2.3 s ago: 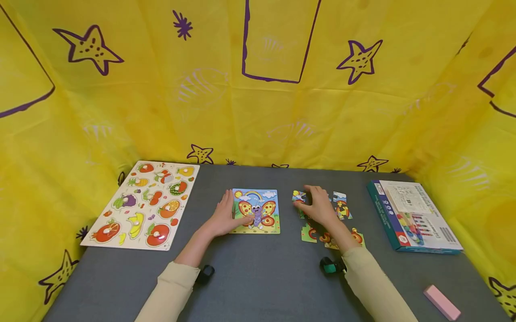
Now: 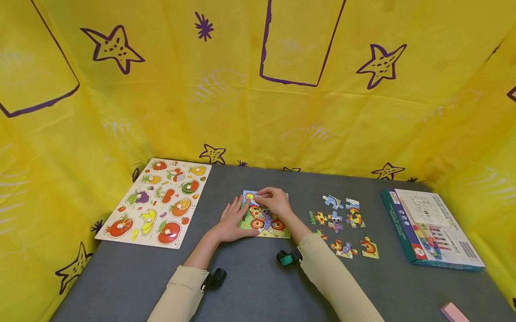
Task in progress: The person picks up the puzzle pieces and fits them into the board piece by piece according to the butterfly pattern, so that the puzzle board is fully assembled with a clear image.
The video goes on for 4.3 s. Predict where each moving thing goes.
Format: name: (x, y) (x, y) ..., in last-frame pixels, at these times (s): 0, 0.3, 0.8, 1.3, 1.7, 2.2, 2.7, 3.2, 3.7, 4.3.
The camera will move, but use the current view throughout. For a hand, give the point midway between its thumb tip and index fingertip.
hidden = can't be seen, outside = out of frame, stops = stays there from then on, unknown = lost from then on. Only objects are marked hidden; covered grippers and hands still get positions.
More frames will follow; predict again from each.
puzzle piece with rainbow: (332, 202) (332, 202) (332, 202) (332, 202) (332, 202) (332, 201) (332, 200) (330, 199) (298, 197) (265, 198)
right hand: (253, 198) (251, 199) (252, 202) (253, 200) (258, 198) (310, 192) (332, 201) (331, 197) (300, 193) (269, 195)

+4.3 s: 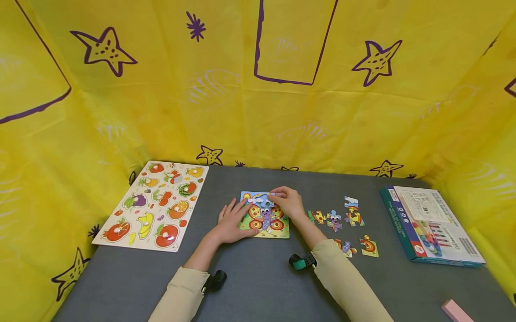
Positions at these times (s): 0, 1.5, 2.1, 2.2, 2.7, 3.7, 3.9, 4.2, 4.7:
puzzle piece with cloud: (352, 202) (352, 202) (352, 202) (352, 202) (352, 202) (352, 202) (352, 202) (343, 198) (287, 198)
left hand: (252, 217) (255, 217) (257, 217) (258, 217) (264, 218) (266, 216) stops
right hand: (267, 196) (262, 198) (264, 202) (264, 203) (267, 199) (353, 204) (353, 203) (347, 195) (290, 194)

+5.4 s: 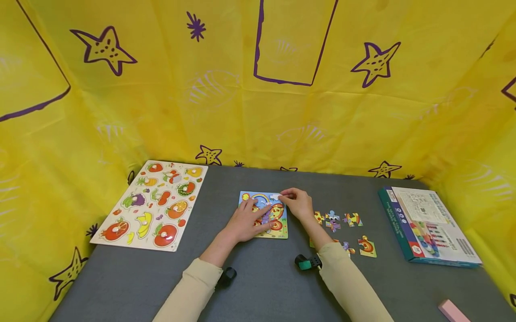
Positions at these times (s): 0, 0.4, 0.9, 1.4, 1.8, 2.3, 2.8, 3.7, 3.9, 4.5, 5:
puzzle piece with wing and tree: (318, 216) (318, 216) (318, 216) (318, 216) (318, 216) (318, 216) (318, 216) (317, 217) (314, 216) (255, 210) (248, 211)
left hand: (269, 216) (269, 216) (269, 216) (270, 216) (268, 215) (267, 212) (253, 207) (240, 222) unknown
right hand: (278, 196) (278, 197) (278, 198) (276, 198) (274, 202) (274, 202) (281, 200) (318, 218) (315, 215) (260, 208) (251, 209)

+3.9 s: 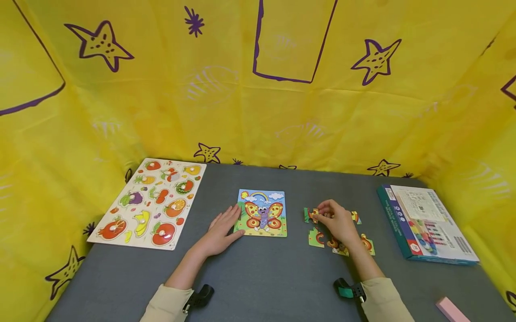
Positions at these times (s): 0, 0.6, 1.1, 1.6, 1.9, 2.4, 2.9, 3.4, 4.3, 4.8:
puzzle piece with wing and tree: (313, 215) (254, 209) (247, 209) stops
right hand: (314, 213) (259, 207) (250, 208) (249, 207) (248, 206) (247, 206) (247, 212) (249, 212) (331, 221) (329, 217)

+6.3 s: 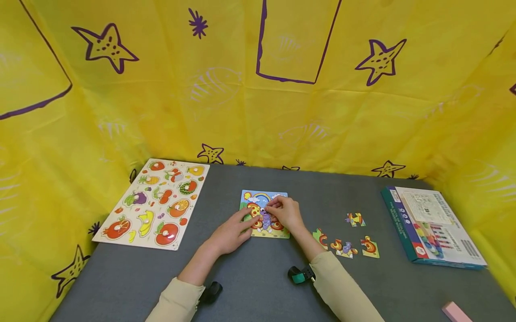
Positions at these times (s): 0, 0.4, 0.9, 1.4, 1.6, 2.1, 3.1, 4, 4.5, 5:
puzzle piece with yellow spotted wing: (356, 219) (356, 219) (356, 219) (356, 219) (356, 219) (356, 219) (323, 212) (279, 212) stops
right hand: (263, 209) (263, 209) (260, 209) (260, 213) (261, 213) (324, 211) (325, 207) (280, 208) stops

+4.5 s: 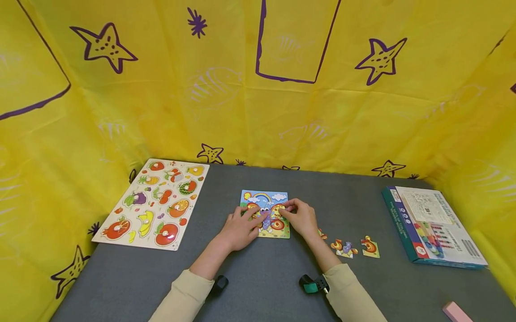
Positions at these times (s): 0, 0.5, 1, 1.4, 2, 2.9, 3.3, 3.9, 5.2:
green corner puzzle piece: (323, 235) (323, 235) (323, 235) (323, 235) (323, 235) (318, 240) (303, 233) (257, 225) (248, 226)
left hand: (261, 221) (261, 221) (261, 221) (257, 221) (237, 238) stops
right hand: (280, 210) (280, 211) (280, 214) (279, 215) (293, 209) (319, 244) (305, 230) (259, 220) (249, 221)

